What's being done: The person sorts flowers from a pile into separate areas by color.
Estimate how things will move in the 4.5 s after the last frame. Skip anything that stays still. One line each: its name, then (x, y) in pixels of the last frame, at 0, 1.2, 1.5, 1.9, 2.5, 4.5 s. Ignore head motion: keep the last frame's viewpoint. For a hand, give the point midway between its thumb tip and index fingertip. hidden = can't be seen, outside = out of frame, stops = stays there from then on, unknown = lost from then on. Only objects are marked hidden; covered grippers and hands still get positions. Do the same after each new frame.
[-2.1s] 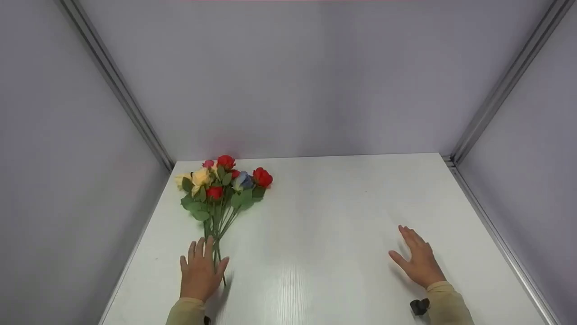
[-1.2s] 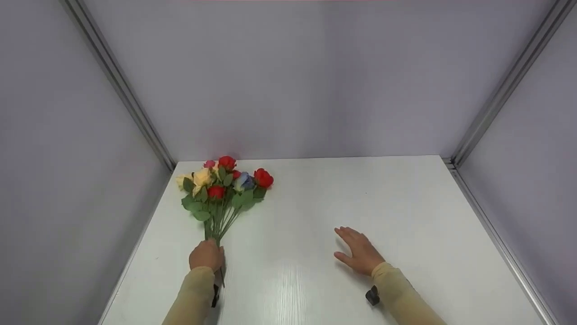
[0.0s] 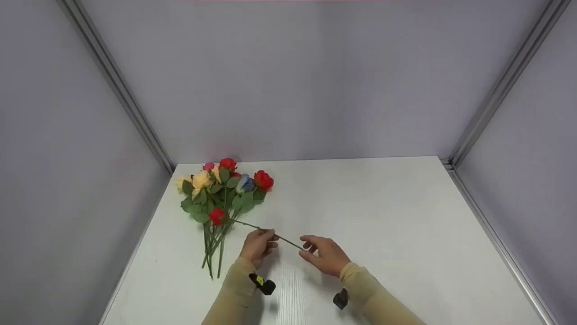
leafless red rose: (252, 227) (308, 221) (345, 210) (382, 204) (426, 197) (443, 199)
left hand: (272, 232) (274, 240) (247, 236) (212, 234) (204, 239) (203, 241)
right hand: (299, 246) (344, 242) (379, 237) (415, 231) (447, 232) (466, 234)

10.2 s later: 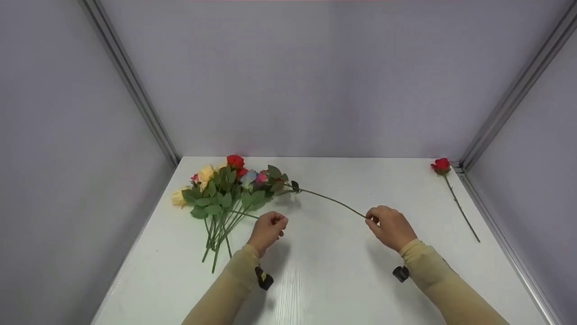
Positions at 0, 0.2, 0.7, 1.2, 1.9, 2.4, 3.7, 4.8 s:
long-stemmed pink rose: (311, 192) (322, 189) (346, 177) (370, 180) (383, 188) hidden (404, 205) (405, 207)
left hand: (285, 221) (256, 219) (221, 224) (218, 229) (221, 232) (222, 232) (222, 232) (216, 231)
right hand: (366, 221) (378, 217) (399, 212) (413, 221) (422, 238) unknown

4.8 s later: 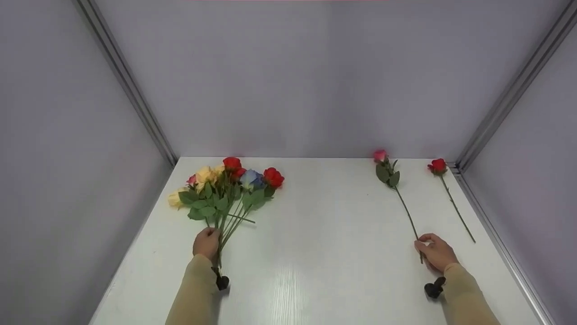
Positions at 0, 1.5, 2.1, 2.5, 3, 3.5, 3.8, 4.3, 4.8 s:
yellow rose with leaves: (212, 209) (245, 201) (286, 212) (286, 214) (293, 202) (332, 190) (352, 192) stops
left hand: (217, 232) (259, 204) (308, 223) (315, 230) (304, 229) (234, 223) (209, 231) stops
right hand: (416, 241) (370, 223) (323, 238) (326, 248) (332, 242) (354, 227) (362, 226) stops

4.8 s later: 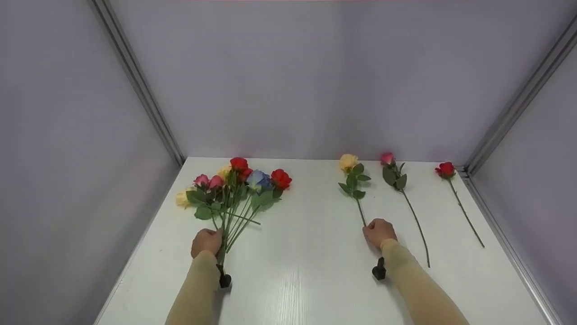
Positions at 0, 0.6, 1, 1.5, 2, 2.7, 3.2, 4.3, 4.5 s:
yellow rose with leaves: (214, 210) (214, 210) (214, 210) (212, 209) (209, 209) (214, 202) (249, 191) (289, 199) (295, 199)
left hand: (216, 233) (234, 216) (236, 216) (233, 218) (226, 221) (231, 202) (264, 197) (316, 226) (310, 225)
right hand: (366, 230) (366, 230) (364, 231) (360, 233) (358, 233) (349, 225) (328, 222) (323, 238) (328, 236)

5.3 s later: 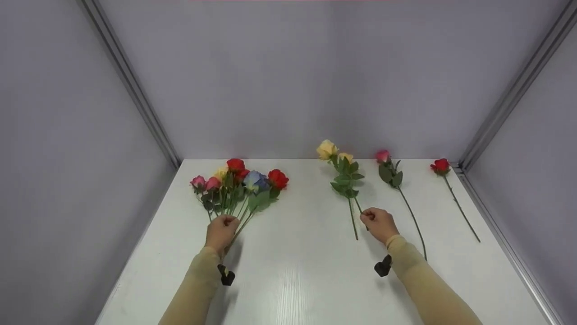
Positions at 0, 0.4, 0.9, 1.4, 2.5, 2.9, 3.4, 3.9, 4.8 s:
yellow rose with leaves: (345, 180) (351, 184) (344, 196) stops
red rose with leaves: (229, 205) (229, 205) (229, 205) (229, 205) (224, 205) (222, 202) (223, 201) (226, 198) (263, 186)
left hand: (236, 220) (215, 227) (213, 235) (223, 237) (213, 235) (211, 234) (211, 235) (217, 227) (278, 196)
right hand: (360, 217) (363, 221) (358, 231) (358, 232) (358, 232) (357, 232) (357, 232) (362, 228) (326, 216)

